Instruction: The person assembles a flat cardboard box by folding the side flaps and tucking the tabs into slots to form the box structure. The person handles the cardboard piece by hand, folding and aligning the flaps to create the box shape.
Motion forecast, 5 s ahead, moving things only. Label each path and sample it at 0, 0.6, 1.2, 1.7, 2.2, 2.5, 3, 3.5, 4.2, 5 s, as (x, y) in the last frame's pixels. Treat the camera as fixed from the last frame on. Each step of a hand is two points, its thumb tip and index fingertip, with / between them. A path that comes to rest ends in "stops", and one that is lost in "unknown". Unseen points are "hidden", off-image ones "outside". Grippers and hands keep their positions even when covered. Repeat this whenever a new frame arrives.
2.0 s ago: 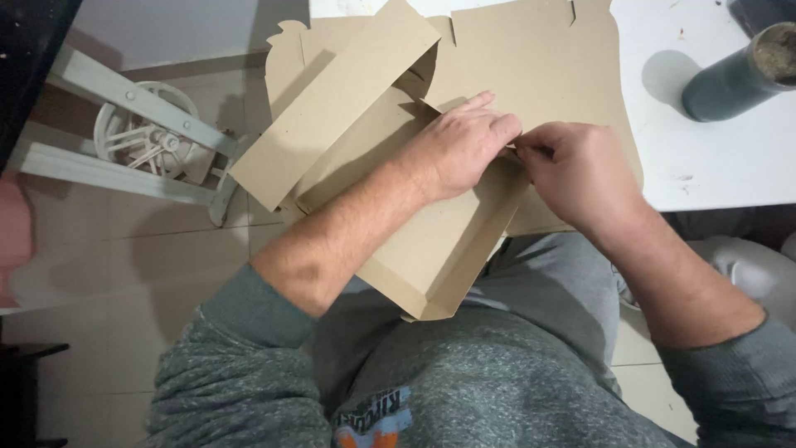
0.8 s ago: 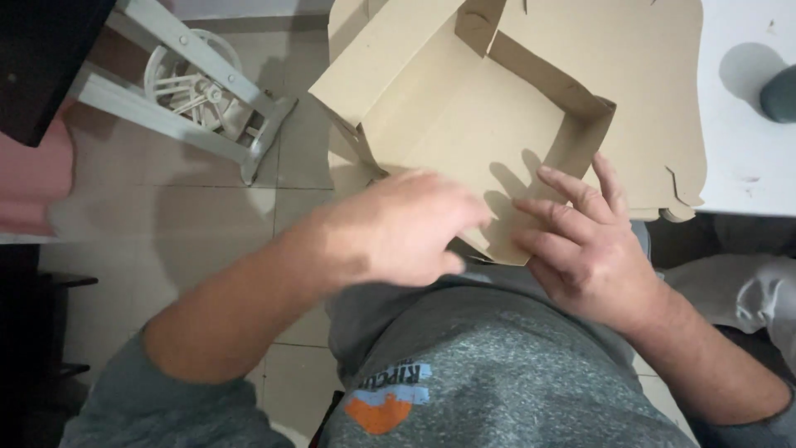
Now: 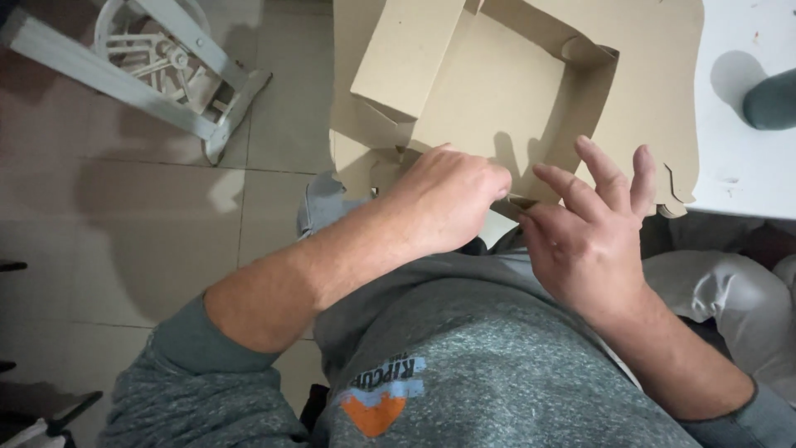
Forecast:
folded cardboard box: (498, 106) (462, 86) (496, 89) (472, 103) (493, 106) (518, 95) (503, 108) (550, 178) (504, 225) (487, 241)
left hand: (480, 190)/(491, 194) (467, 236)/(468, 218) (475, 149)/(391, 14) (407, 129)/(375, 18) (541, 178)/(511, 64) (503, 197)/(499, 118) (493, 99)/(437, 35) (463, 209)/(416, 86) (529, 176)/(532, 134) (579, 148)/(552, 119)
right hand: (531, 223)/(535, 222) (517, 231)/(566, 169) (513, 215)/(565, 146) (554, 45)/(562, 50) (580, 28)/(577, 18) (610, 94)/(626, 59) (569, 137)/(589, 83) (601, 175)/(643, 57) (577, 130)/(559, 83) (589, 106)/(541, 96)

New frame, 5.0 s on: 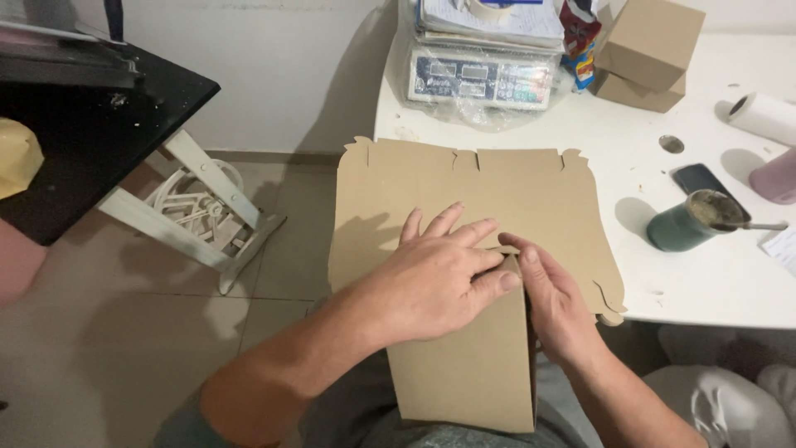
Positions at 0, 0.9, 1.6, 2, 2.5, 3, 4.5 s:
folded cardboard box: (466, 348) (467, 355) (595, 171) (634, 55) hidden hidden hidden
flat cardboard box blank: (473, 205) (473, 205) (473, 205) (473, 205) (473, 205) (459, 243) (463, 235)
left hand: (515, 281)/(503, 261) (509, 323)/(476, 278) (464, 215)/(431, 149) (384, 331)/(363, 301) (327, 300)/(314, 279) (339, 304)/(332, 287) (420, 327)/(389, 256)
right hand: (531, 252)/(502, 243) (488, 370)/(507, 277) (620, 257)/(664, 199) (673, 52)/(674, 31) (533, 356)/(520, 359) (421, 338)/(416, 291) (478, 296)/(453, 273)

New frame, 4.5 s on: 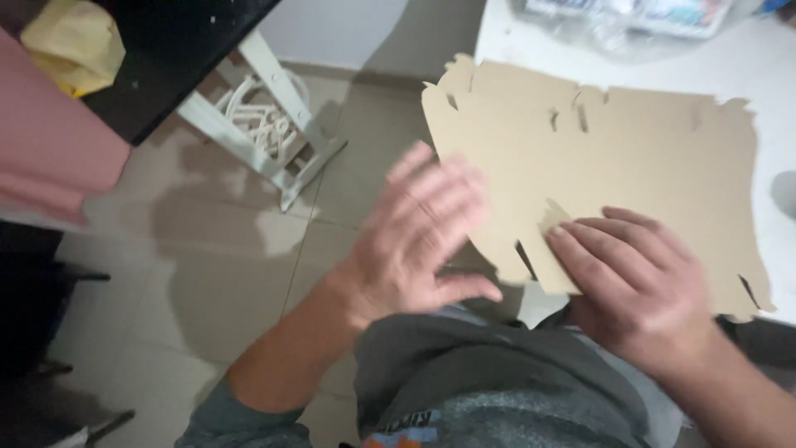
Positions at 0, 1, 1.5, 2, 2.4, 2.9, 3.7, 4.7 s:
flat cardboard box blank: (597, 187) (595, 196) (593, 155) (568, 159) (563, 167) (561, 167) (569, 178) (592, 157)
left hand: (509, 288)/(484, 197) (455, 272)/(451, 218) (486, 159)/(463, 136) (527, 251)/(536, 243) (530, 265)/(533, 229) (484, 145)/(464, 103) (539, 186)/(568, 65) (514, 259)/(521, 243)
right hand: (579, 261)/(553, 229) (700, 339)/(667, 301) (659, 233)/(673, 217) (567, 254)/(575, 225) (545, 281)/(555, 236) (653, 205)/(705, 168) (693, 163)/(717, 134) (606, 307)/(608, 275)

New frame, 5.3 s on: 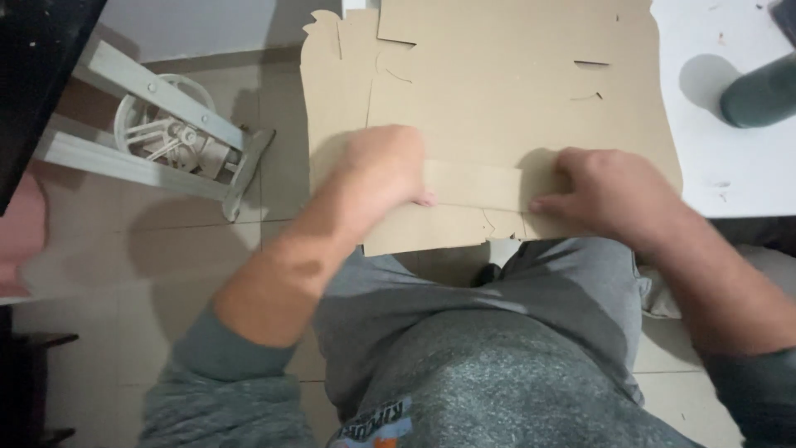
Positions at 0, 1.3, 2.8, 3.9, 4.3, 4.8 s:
flat cardboard box blank: (485, 93) (493, 131) outside outside (612, 44) outside
left hand: (435, 205)/(405, 181) (487, 258)/(488, 252) outside (547, 213)/(539, 119) (580, 150)/outside outside
right hand: (537, 207)/(561, 180) (637, 209)/(645, 157) outside outside (756, 26)/(714, 1) (474, 84)/outside

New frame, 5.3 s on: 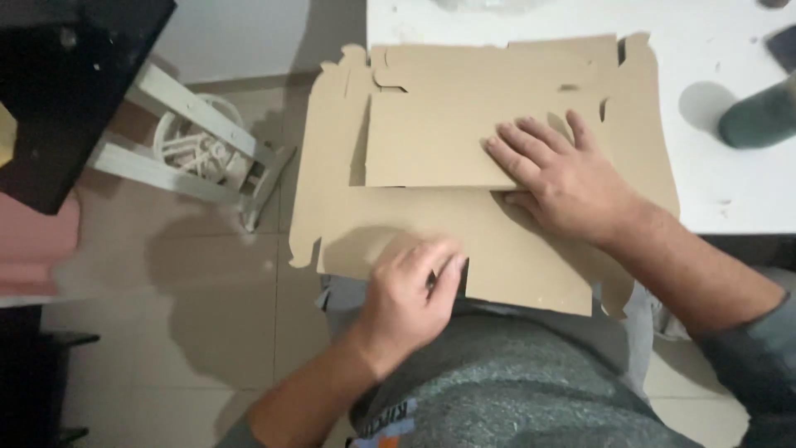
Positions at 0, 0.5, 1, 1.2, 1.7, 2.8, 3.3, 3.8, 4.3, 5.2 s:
flat cardboard box blank: (479, 124) (476, 162) (489, 156) (492, 156) (493, 155) (485, 123) (496, 127) (490, 137) (488, 147) (483, 143)
left hand: (459, 260)/(455, 246) (478, 276)/(459, 212) (507, 310)/(485, 219) (456, 295)/(428, 211) (512, 311)/(498, 220) (438, 64)/(437, 35) (459, 253)/(449, 247) (487, 244)/(470, 208) (568, 319)/(537, 248) (579, 314)/(557, 233)
right hand: (508, 202)/(492, 139) (497, 273)/(492, 196) (510, 310)/(511, 223) (544, 311)/(553, 223) (545, 287)/(543, 221) (558, 74)/(572, 48) (546, 258)/(540, 244) (522, 245)/(558, 191) (569, 242)/(609, 206) (578, 218)/(596, 196)

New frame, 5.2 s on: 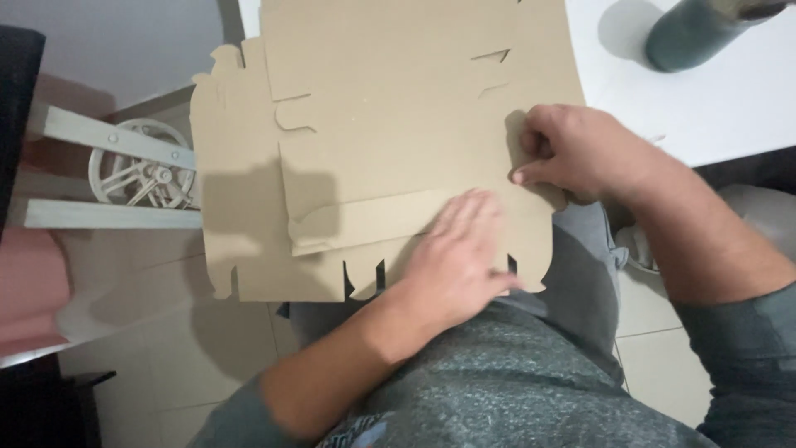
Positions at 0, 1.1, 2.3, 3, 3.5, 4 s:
flat cardboard box blank: (398, 118) (383, 124) (337, 113) (298, 137) (272, 131) (295, 120)
green mate cup with straw: (696, 31) (697, 32) (583, 311) (569, 305) (676, 83) (654, 73)
left hand: (525, 284)/(493, 200) (404, 271)/(405, 265) (248, 236)/(191, 221) (173, 228)/(145, 206) (129, 225)/(97, 203) (137, 217)/(104, 196)
right hand: (518, 178)/(535, 149) (653, 73)/outside (611, 316)/(597, 282) (601, 297)/(589, 271) (631, 115)/(682, 79) (638, 202)/(656, 174)

